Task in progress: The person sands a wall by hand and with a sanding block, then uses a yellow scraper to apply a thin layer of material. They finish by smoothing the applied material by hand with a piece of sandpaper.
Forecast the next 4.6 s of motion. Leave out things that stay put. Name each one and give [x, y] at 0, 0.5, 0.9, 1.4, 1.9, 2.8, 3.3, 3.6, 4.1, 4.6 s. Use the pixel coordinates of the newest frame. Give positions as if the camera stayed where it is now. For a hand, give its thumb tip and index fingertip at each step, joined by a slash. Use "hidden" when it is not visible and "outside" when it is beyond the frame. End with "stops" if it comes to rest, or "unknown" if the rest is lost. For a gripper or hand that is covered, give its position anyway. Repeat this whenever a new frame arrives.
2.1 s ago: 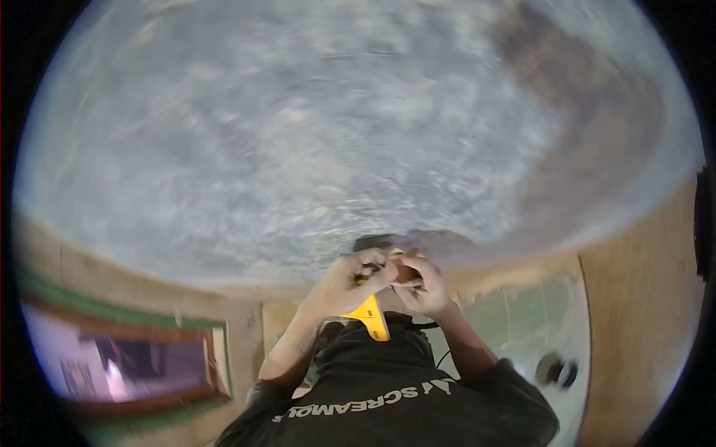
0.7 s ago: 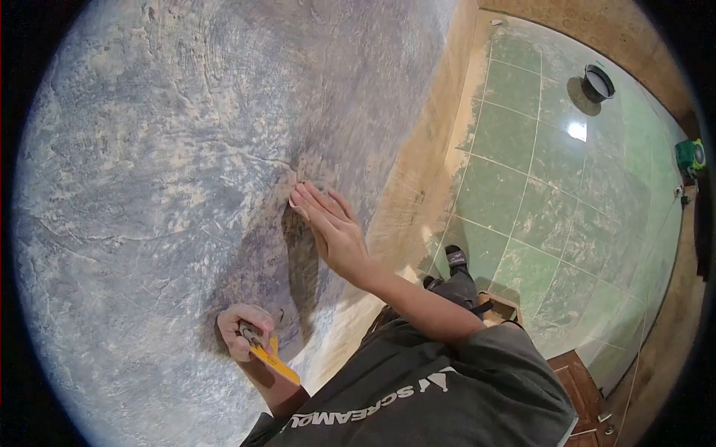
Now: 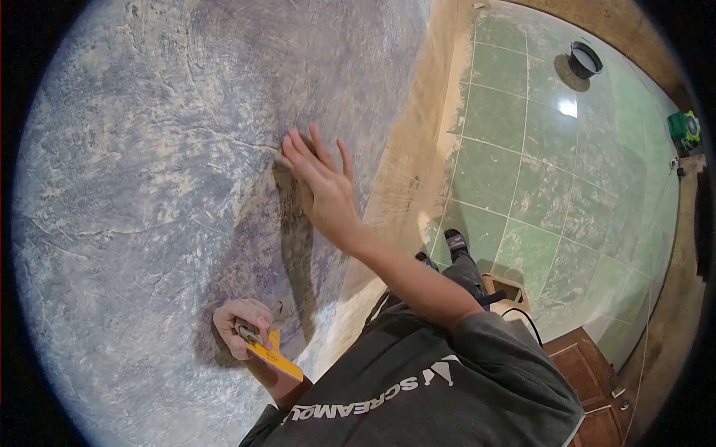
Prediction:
folded piece of sandpaper: [284, 160] [278, 174] [280, 184] [281, 191] [284, 197] [304, 152] [290, 174] [294, 185] [290, 183] [289, 177]
right hand: [301, 174]/[289, 145] [298, 193]/[283, 168] [300, 202]/[285, 174] [299, 209]/[282, 183] [302, 214]/[286, 191] [318, 155]/[311, 153] [293, 166]/[304, 168] [290, 171]/[306, 178] stops

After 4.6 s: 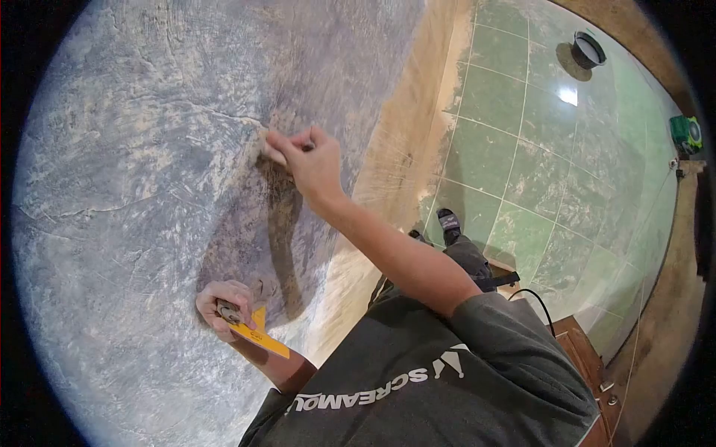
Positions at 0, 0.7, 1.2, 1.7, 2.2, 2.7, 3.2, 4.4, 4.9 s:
yellow scraper: [258, 336] [261, 333] [261, 332] [263, 329] [263, 324] [264, 326] [262, 325] [264, 324] [338, 280]
folded piece of sandpaper: [272, 150] [267, 155] [269, 152] [269, 155] [274, 149] [270, 149] [273, 153] [265, 150] [336, 242]
crumpled bunch of gray-brown sandpaper: [228, 311] [234, 307] [234, 305] [234, 302] [236, 298] [236, 299] [235, 298] [242, 292] [327, 257]
left hand: [217, 331]/[233, 298] [220, 329]/[244, 294] [220, 323]/[245, 290] [220, 319]/[244, 289] [222, 318]/[245, 285] [219, 318]/[243, 286] [219, 319]/[245, 288] [228, 308]/[254, 278] [314, 236]/[322, 235]
right hand: [276, 139]/[291, 152] [266, 137]/[284, 154] [267, 131]/[283, 147] [270, 140]/[285, 153] [277, 127]/[289, 147] [270, 133]/[283, 148] [271, 137]/[292, 149] [264, 139]/[286, 139] [331, 231]/[335, 243]

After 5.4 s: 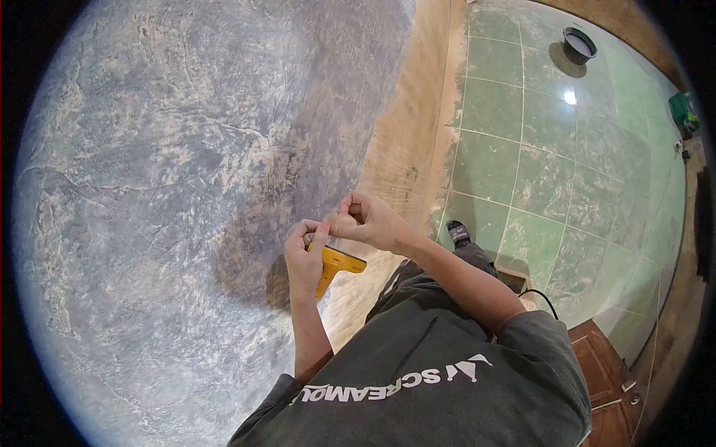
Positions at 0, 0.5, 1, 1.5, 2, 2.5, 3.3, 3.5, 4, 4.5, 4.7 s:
yellow scraper: [337, 264] [309, 297] [271, 317] [267, 304] [257, 291] [253, 295] [253, 296] [255, 296] [254, 299] stops
folded piece of sandpaper: [333, 225] [309, 224] [299, 171] [265, 148] [279, 148] [283, 153] [281, 146] [282, 144] [280, 144] [278, 146] [281, 151]
crumpled bunch of gray-brown sandpaper: [312, 241] [308, 283] [265, 294] [263, 277] [254, 259] [253, 259] [255, 263] [257, 263] [255, 265] stops
left hand: [323, 226]/[325, 234] [285, 258]/[296, 234] [247, 285]/[260, 257] [244, 281]/[264, 254] [230, 275]/[250, 244] [216, 285]/[240, 253] stops
right hand: [333, 231]/[342, 219] [314, 227]/[312, 217] [285, 175]/[285, 160] [273, 160]/[267, 143] [283, 172]/[264, 143] [285, 179]/[268, 147] [286, 172]/[270, 141] [285, 175]/[270, 145] [283, 172]/[271, 143] [289, 172]/[264, 142] [287, 179]/[270, 152]

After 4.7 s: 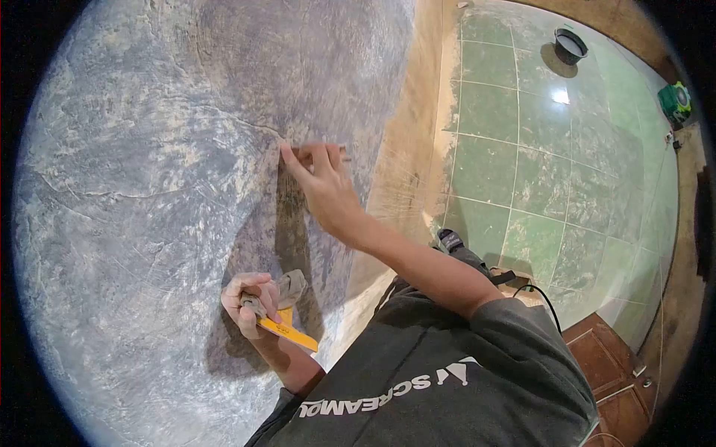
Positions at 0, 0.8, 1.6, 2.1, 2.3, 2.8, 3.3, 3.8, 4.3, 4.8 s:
yellow scraper: [286, 330] [290, 325] [290, 315] stops
folded piece of sandpaper: [303, 153] [302, 154] [297, 154] [299, 146] [298, 166] [298, 156] [300, 157] [299, 147] [305, 163] [289, 149]
crumpled bunch of gray-brown sandpaper: [283, 291] [284, 286] [285, 277] stops
left hand: [242, 318]/[262, 274] [249, 313]/[269, 269] [252, 304]/[276, 263] [246, 303]/[273, 260] [248, 301]/[274, 258] [251, 305]/[277, 262] [252, 303]/[278, 261] [255, 299]/[280, 260] [250, 300]/[276, 259] [249, 302]/[275, 259]
right hand: [310, 185]/[292, 154] [311, 177]/[290, 149] [303, 176]/[283, 144] [308, 177]/[283, 148] [309, 193]/[283, 164] [307, 179]/[280, 153] [309, 183]/[285, 156] [310, 170]/[283, 144] [310, 183]/[286, 155] [301, 168]/[270, 142]

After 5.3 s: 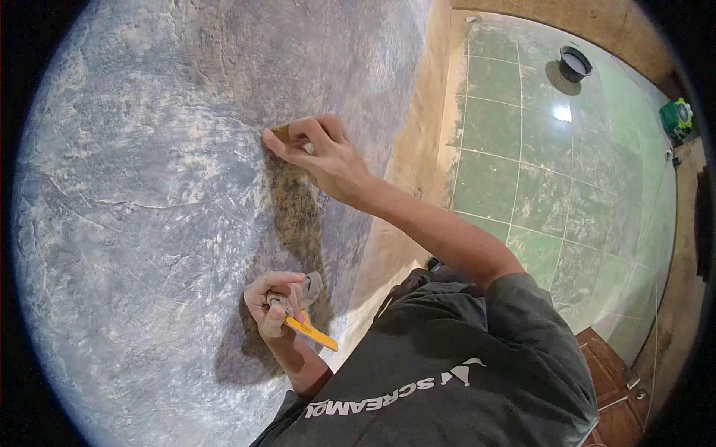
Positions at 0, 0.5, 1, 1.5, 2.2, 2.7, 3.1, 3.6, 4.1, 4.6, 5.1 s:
yellow scraper: [309, 331] [304, 339] [439, 342] [472, 343] [457, 327] [441, 323] [437, 328] [426, 330] [410, 340] [362, 341] [344, 339]
folded piece of sandpaper: [284, 134] [308, 150] [310, 148] [264, 133] [230, 117] [247, 124] [265, 123] [207, 127] [198, 97] [190, 131] [98, 97]
crumpled bunch of gray-brown sandpaper: [302, 291] [295, 300] [408, 312] [442, 319] [427, 304] [415, 299] [417, 305] [408, 308] [394, 316] [350, 316] [338, 314]
left hand: [274, 313]/[296, 275] [267, 316]/[293, 276] [392, 345]/[386, 297] [418, 361]/[409, 314] [394, 335]/[388, 285] [379, 329]/[375, 282] [380, 334]/[379, 295] [367, 337]/[368, 297] [349, 342]/[356, 300] [304, 333]/[320, 294] [288, 322]/[311, 284]
right hand: [306, 158]/[265, 141] [320, 162]/[284, 156] [321, 155]/[291, 158] [277, 139]/[237, 145] [241, 129]/[196, 140] [261, 132]/[220, 141] [274, 137]/[235, 142] [232, 140]/[181, 149] [208, 118]/[158, 116] [201, 141]/[150, 146] [133, 120]/[74, 132]

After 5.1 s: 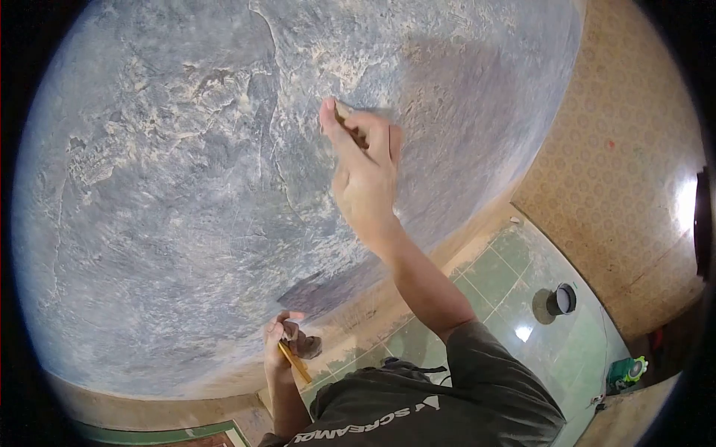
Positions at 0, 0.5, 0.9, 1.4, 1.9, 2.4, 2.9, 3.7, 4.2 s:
yellow scraper: [294, 361] [300, 370] [324, 370] [371, 377] [381, 362] [389, 363] [398, 366] [444, 298] [423, 292]
folded piece of sandpaper: [349, 123] [357, 179] [418, 163] [413, 155] [382, 326] [389, 336] [392, 336] [412, 314] [405, 321]
crumpled bunch of gray-brown sandpaper: [303, 344] [308, 350] [334, 350] [370, 358] [369, 350] [368, 344] hidden hidden [406, 303]
left hand: [272, 324]/[298, 314] [275, 336]/[299, 324] [298, 336]/[319, 322] [340, 351]/[357, 334] [358, 335]/[364, 332] [377, 333]/[379, 333] [377, 333]/[387, 331] [413, 303]/[419, 299] [402, 315]/[406, 305]
right hand: [341, 156]/[325, 121] [344, 185]/[340, 161] [405, 159]/[410, 132] [400, 166]/[398, 140] [380, 323]/[374, 316] [389, 325]/[384, 321] [389, 325]/[379, 317] [428, 290]/[420, 300] [429, 302]/[427, 303]

